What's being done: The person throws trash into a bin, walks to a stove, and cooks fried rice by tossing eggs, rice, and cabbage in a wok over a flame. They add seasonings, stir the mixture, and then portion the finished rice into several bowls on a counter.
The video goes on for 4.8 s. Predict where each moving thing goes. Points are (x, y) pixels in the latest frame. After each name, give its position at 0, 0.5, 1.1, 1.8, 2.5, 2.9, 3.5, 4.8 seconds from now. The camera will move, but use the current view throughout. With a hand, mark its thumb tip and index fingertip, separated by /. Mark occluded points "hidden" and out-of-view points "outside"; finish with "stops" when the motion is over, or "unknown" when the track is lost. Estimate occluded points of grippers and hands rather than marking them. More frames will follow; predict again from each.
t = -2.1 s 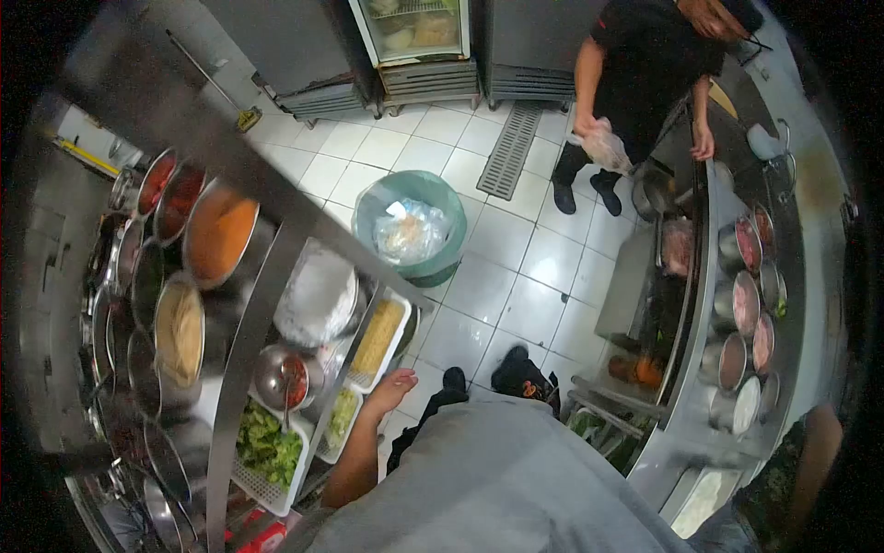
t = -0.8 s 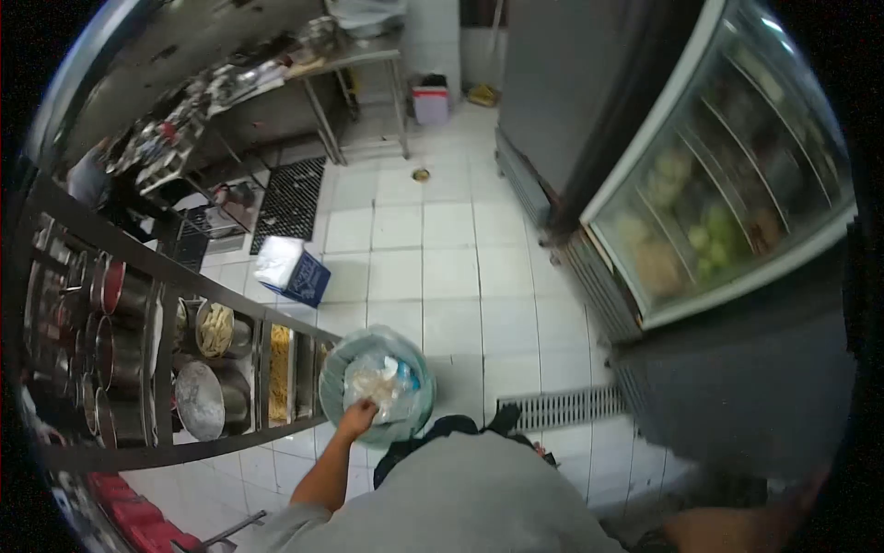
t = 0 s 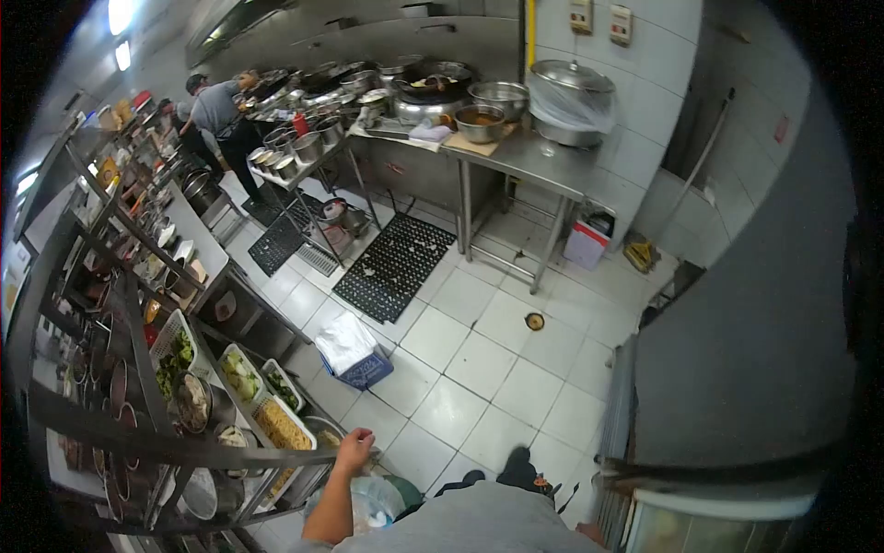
steel rice bowl: hidden (373, 96) (373, 96) (373, 96) (373, 96) (373, 96) (373, 96) (372, 69)
left hand: (371, 440)/(368, 438) (392, 474)/(391, 479) (323, 305)/(324, 312) (327, 211)/(325, 219) (404, 77)/(401, 76) (399, 82)/(397, 82) (399, 75)/(398, 74) (361, 75)/(363, 77)
right hand: (581, 518)/(575, 525) (557, 293)/(558, 296) (409, 207)/(409, 212) (371, 141)/(372, 145) (444, 76)/(448, 73) (449, 68)/(449, 64) (430, 79)/(436, 73) (433, 71)/(436, 64)

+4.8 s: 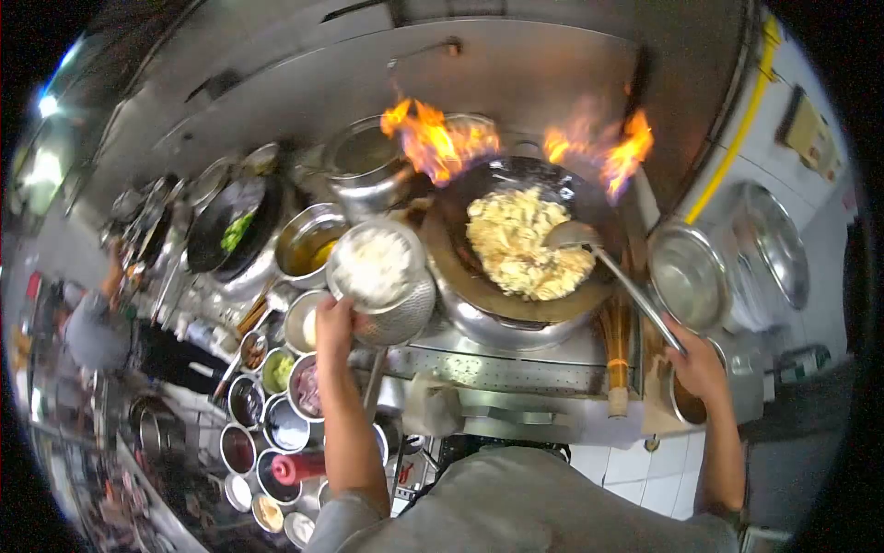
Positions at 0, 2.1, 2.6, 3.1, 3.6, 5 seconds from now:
long metal ladle with wooden handle: (628, 288) hidden hidden hidden (585, 152) hidden
steel rice bowl: (374, 264) hidden outside outside hidden hidden
steel rice bowl: outside outside outside outside (252, 531) (294, 331)

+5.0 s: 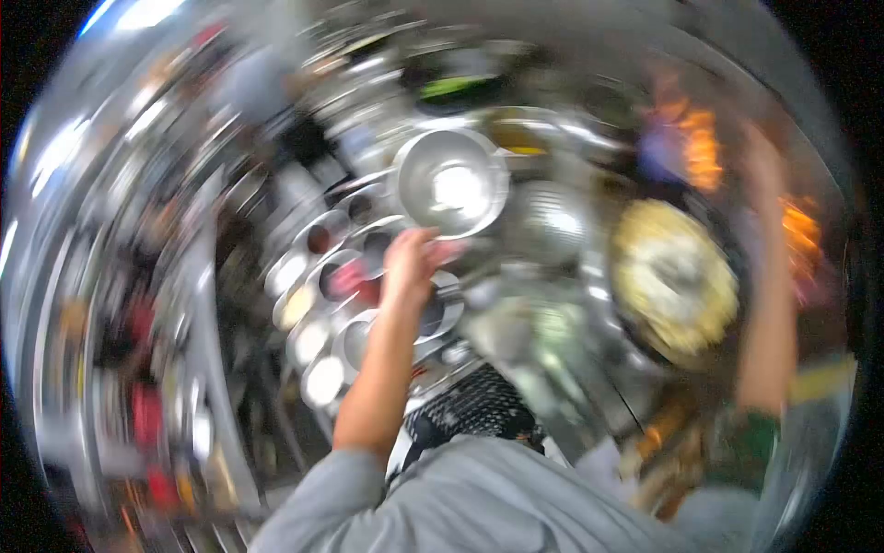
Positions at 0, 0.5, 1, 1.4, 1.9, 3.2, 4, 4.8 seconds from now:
large black wok: (677, 276) (677, 276) (677, 276) (677, 276) (677, 276) (671, 277) (673, 268) (650, 296)
long metal ladle with wooden handle: hidden hidden hidden hidden (686, 269) (746, 271) (749, 263) (760, 286)
steel rice bowl: (450, 182) (264, 324) (198, 388) stops
steel rice bowl: (177, 418) (177, 418) (177, 418) (173, 418) (160, 376) (538, 222) stops

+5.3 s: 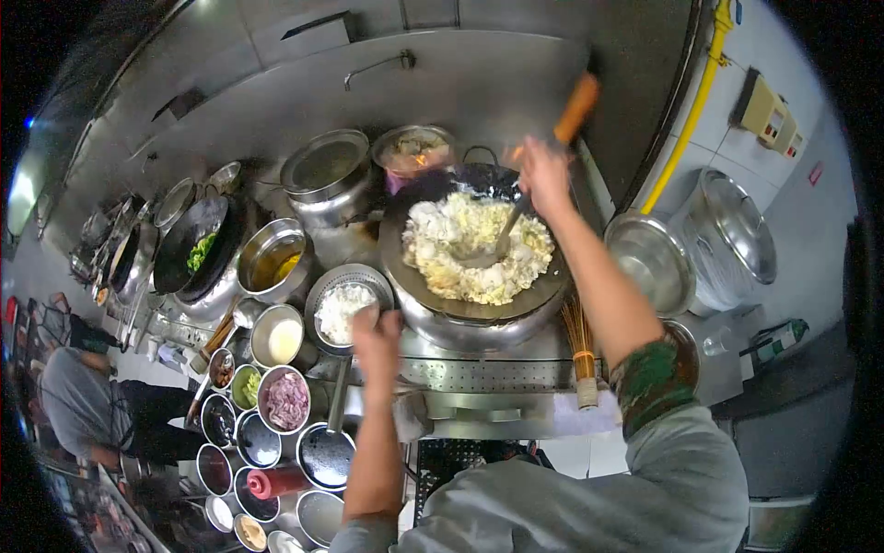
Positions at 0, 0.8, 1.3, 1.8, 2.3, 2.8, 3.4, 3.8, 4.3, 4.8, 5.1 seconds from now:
long metal ladle with wooden handle: (532, 187) (509, 164) (586, 141) (497, 152) hidden hidden (511, 222) (547, 179) (567, 186) (520, 162) (515, 167)
steel rice bowl: (347, 312) (327, 307) (470, 214) (382, 237) (198, 507) outside hidden hidden hidden hidden hidden
left hand: (393, 321)/(376, 313) (308, 331)/(312, 336) (447, 238)/(447, 236) (380, 276)/(377, 285) (238, 548)/(242, 548) outside (390, 521)/(386, 507) (502, 337)/(485, 330) (491, 359)/(478, 355) (481, 330)/(470, 319) (484, 333)/(471, 324)
right hand: (529, 131)/(533, 152) (481, 120)/(488, 145) (569, 63)/(579, 94) (472, 103)/(483, 126) (487, 160)/(474, 158) (403, 240)/(399, 238) (510, 158)/(506, 163) (551, 107)/(555, 125) (583, 118)/(580, 143) (528, 101)/(531, 125) (523, 100)/(522, 119)

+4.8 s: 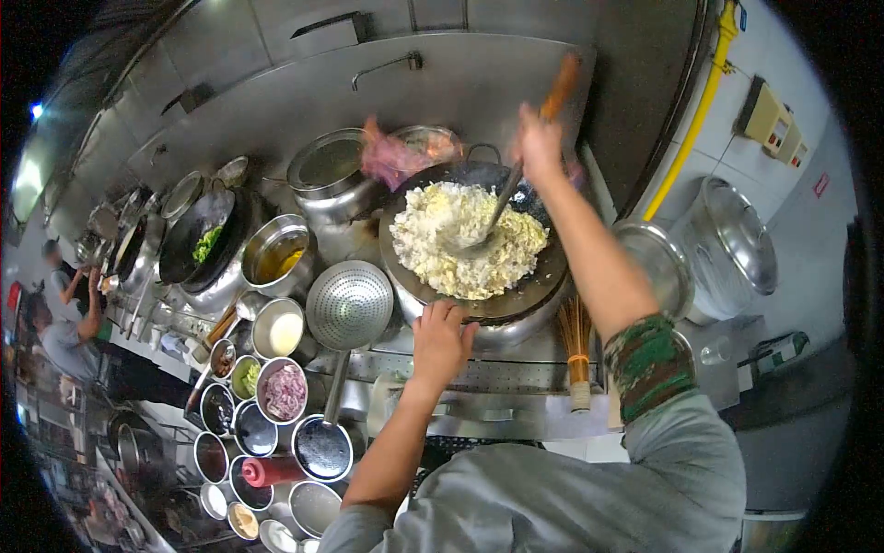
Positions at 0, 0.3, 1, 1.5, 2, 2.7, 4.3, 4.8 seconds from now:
long metal ladle with wooden handle: (518, 166) (513, 170) (557, 180) (516, 163) (529, 200) (519, 163) (484, 165) (480, 170)
left hand: (474, 329)/(464, 318) (478, 333)/(465, 323) (471, 325)/(459, 322) (469, 327)/(462, 310) (484, 363)/(473, 361) (479, 330)/(471, 312) (268, 439)/(236, 435) unknown
right hand: (527, 105)/(529, 129) (523, 105)/(521, 124) (568, 98)/(573, 124) (523, 105)/(522, 125) (535, 124)/(536, 151) (519, 100)/(525, 122) (470, 56)/(471, 82) unknown

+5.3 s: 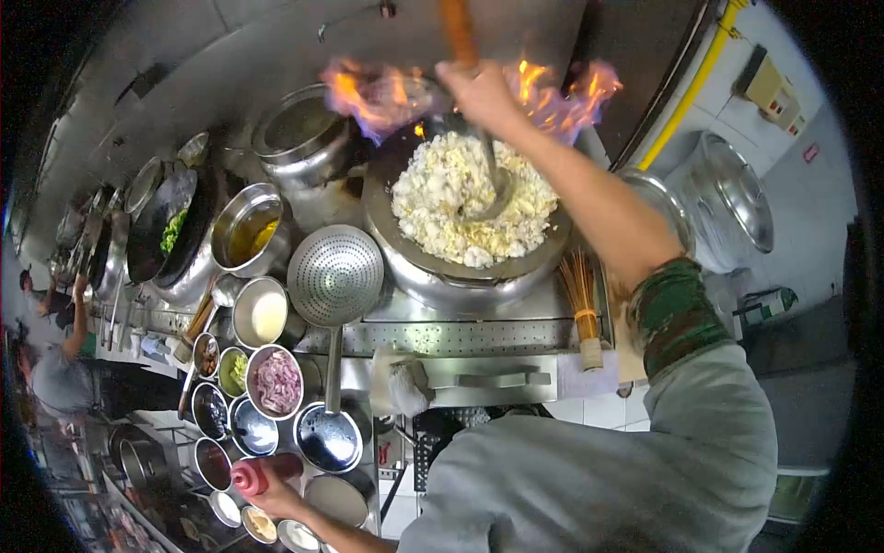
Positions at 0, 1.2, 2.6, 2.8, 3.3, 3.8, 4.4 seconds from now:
long metal ladle with wooden handle: (481, 118) (628, 226) (682, 222) (537, 155) (482, 97) (549, 104) (578, 143)
red squeeze bottle: (265, 473) (349, 179) (338, 279) (264, 376) (270, 472) (277, 477) (277, 477)
left hand: (261, 461)/(237, 479) (432, 163)/(425, 138) (361, 282)/(335, 243) (281, 355)/(243, 326) (266, 464)/(240, 480) (509, 308)/(490, 300) (490, 307)/(476, 306)
right hand: (449, 62)/(464, 83) (647, 198)/(641, 224) (731, 137)/(722, 177) (558, 89)/(553, 99) (432, 25)/(456, 48) outside (583, 14)/(608, 50)

